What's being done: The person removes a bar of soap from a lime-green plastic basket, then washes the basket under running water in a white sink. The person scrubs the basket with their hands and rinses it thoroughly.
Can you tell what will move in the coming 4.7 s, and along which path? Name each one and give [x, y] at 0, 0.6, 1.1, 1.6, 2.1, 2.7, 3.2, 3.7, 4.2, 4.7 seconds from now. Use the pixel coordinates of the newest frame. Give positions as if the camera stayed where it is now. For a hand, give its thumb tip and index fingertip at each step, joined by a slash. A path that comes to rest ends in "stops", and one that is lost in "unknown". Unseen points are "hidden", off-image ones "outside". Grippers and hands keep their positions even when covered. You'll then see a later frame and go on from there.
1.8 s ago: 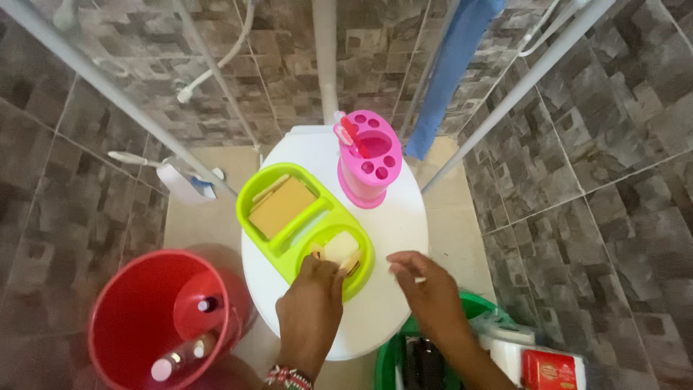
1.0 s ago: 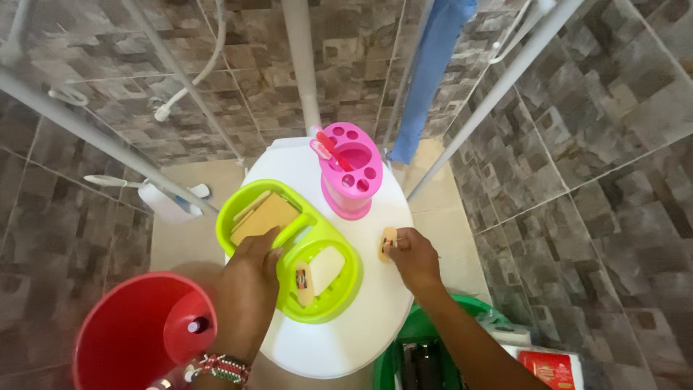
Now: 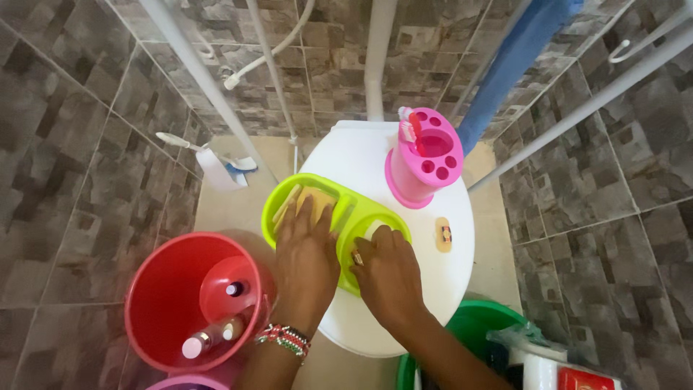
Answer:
lime-green plastic soap basket: [337, 233] [329, 235] [333, 236] [335, 238] [321, 238] [369, 254] [360, 259] [364, 252] [374, 253] [379, 258]
small orange soap sliver with label: [357, 258] [428, 229] [427, 234] [427, 239] [426, 245] stops
white oval soap: [375, 230] [375, 230] [367, 253] [364, 263] [432, 224] [478, 220] [452, 218] [457, 219] [465, 221] [465, 221]
left hand: [333, 235]/[327, 206] [327, 235]/[320, 205] [331, 236]/[324, 206] [332, 238]/[326, 208] [311, 241]/[312, 223] [359, 257]/[375, 236] [351, 238]/[335, 203] [353, 233]/[308, 198] [380, 243]/[327, 180] [386, 253]/[338, 188]
right hand: [353, 269]/[357, 248] [424, 226]/[436, 228] [379, 265]/[369, 238] [372, 262]/[362, 248] [425, 234]/[429, 215] [478, 214]/[478, 214] [458, 214]/[455, 211] [421, 217]/[425, 215] [379, 196]/[374, 190] [377, 196]/[377, 191]

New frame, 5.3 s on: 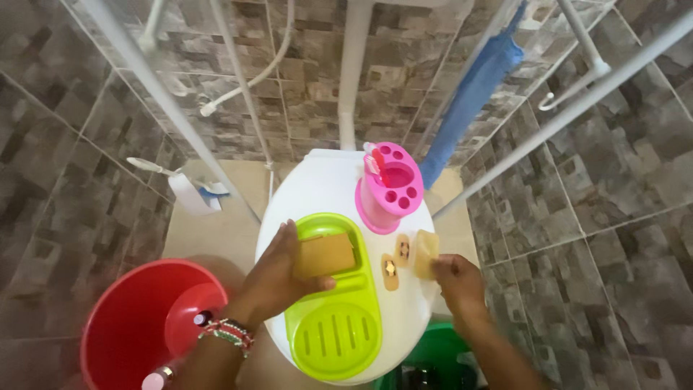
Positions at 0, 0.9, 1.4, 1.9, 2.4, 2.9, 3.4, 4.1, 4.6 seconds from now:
thin pale tan soap slice: [427, 255] [404, 254] [373, 255] stops
left hand: [332, 285]/[289, 221] [326, 286]/[289, 220] [336, 291]/[276, 221] [342, 292]/[282, 221] [344, 292]/[286, 220] [346, 294]/[293, 222] [334, 304]/[290, 222] [305, 305]/[289, 253] [306, 295]/[306, 267]
right hand: [433, 262]/[431, 262] [398, 259]/[412, 243] [324, 262]/[310, 243] [327, 267]/[314, 245] [328, 269]/[314, 245] [329, 272]/[313, 246] [328, 271]/[317, 242] [325, 267]/[318, 244] [320, 240]/[315, 233]

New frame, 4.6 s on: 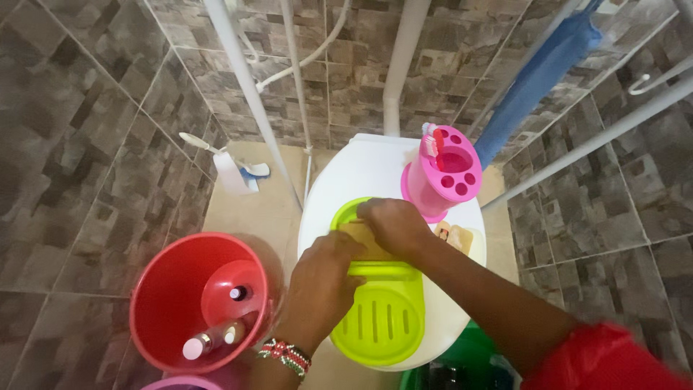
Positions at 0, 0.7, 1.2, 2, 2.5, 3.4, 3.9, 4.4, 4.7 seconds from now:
lime-green plastic soap basket: [376, 278] [360, 275] [367, 284] [351, 204] [409, 253] [487, 273] [449, 283] [340, 303] outside
thick tan bar of soap: [365, 242] [365, 242] [365, 242] [336, 248] [321, 252] [353, 203] [364, 209] stops
left hand: [359, 278]/[361, 249] [355, 275]/[350, 262] [354, 284]/[350, 266] [229, 203]/[268, 176] [292, 231]/[320, 226] [371, 222]/[341, 203] [359, 211]/[297, 195] [307, 267]/[273, 209] outside
right hand: [368, 223]/[363, 216] [456, 233]/[457, 225] [401, 242]/[393, 243] [289, 273]/[269, 199] [396, 262]/[446, 199] [550, 254]/[525, 254] [513, 261]/[486, 259] [417, 247]/[388, 235] [275, 321]/[261, 284]

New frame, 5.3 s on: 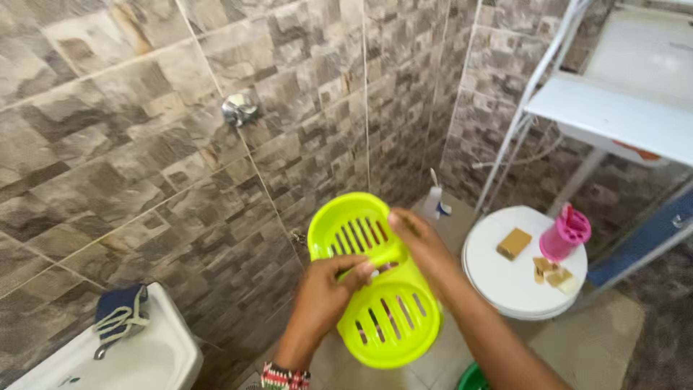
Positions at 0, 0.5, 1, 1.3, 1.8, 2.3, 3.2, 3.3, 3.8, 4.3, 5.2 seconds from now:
lime-green plastic soap basket: [374, 277] [363, 293] [280, 361] [331, 336] [326, 325] [295, 333] [344, 284] [347, 312] outside outside outside
left hand: [370, 267]/[373, 265] [347, 279]/[349, 268] [321, 346]/[319, 320] [265, 331]/[219, 297] [271, 322]/[244, 290] [289, 341]/[233, 292] [297, 332]/[229, 331] [263, 352]/[213, 345] outside outside outside
right hand: [395, 218]/[388, 213] [371, 248]/[362, 264] [317, 311]/[318, 318] [322, 294]/[325, 303] [320, 267]/[312, 297] [317, 266]/[317, 292] [374, 283]/[356, 262] [374, 303]/[349, 281] [311, 325]/[287, 317] [209, 376]/[199, 357] outside

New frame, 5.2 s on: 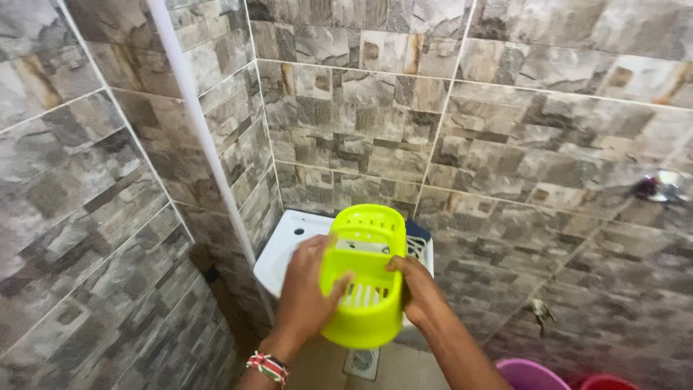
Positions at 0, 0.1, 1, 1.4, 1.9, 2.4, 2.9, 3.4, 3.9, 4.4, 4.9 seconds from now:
lime-green plastic soap basket: [365, 273] [368, 267] [344, 241] [349, 257] [350, 257] [347, 264] stops
navy cloth with white trim: [418, 241] [418, 241] [418, 241] [418, 241] [418, 241] [415, 237] [457, 217] [579, 210] [604, 239] [625, 229] [557, 204]
left hand: [348, 280]/[329, 237] [336, 251]/[310, 233] [346, 257]/[341, 259] [339, 265]/[330, 266] [355, 262]/[349, 260] [351, 232]/[351, 231] [478, 189]/[471, 168] [610, 155]/[594, 166] [665, 186]/[671, 170] [687, 153]/outside [592, 139]/[605, 144]
right hand: [390, 268]/[385, 259] [395, 266]/[389, 250] [367, 239]/[366, 230] [404, 228]/[401, 229] [424, 234]/[423, 227] [431, 228]/[434, 223] [485, 168]/[487, 168] [675, 178]/[664, 165] outside/[690, 168] [679, 182]/outside [638, 175]/[641, 169]

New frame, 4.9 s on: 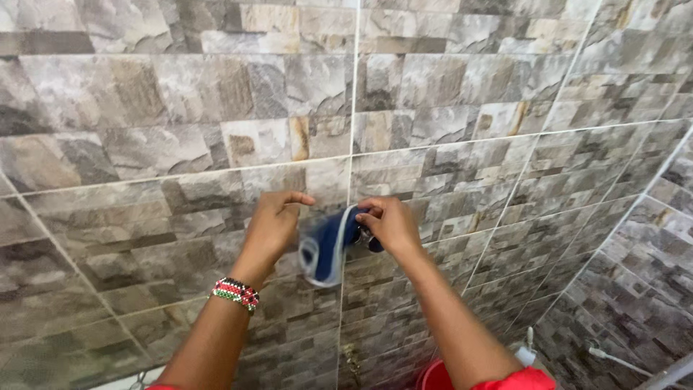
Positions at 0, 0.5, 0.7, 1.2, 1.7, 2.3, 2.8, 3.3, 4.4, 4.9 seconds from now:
navy cloth with white trim: [334, 245] [352, 239] [363, 237] [387, 234] [387, 234] [387, 234] hidden hidden hidden hidden
chrome cross tap handle: hidden [152, 385] [152, 385] [152, 385] [152, 385] [152, 385] [175, 370] [168, 366] [155, 376] [155, 376]
left hand: [292, 208]/[310, 206] [274, 230]/[288, 224] [252, 247]/[266, 237] [11, 357]/[46, 335] outside [113, 379]/[119, 369] [188, 387]/[190, 372] [191, 382]/[182, 378] outside outside
right hand: [358, 219]/[360, 211] [357, 223]/[370, 209] [348, 212]/[358, 204] [188, 302]/[192, 302] [88, 334]/[109, 368] outside outside outside outside outside

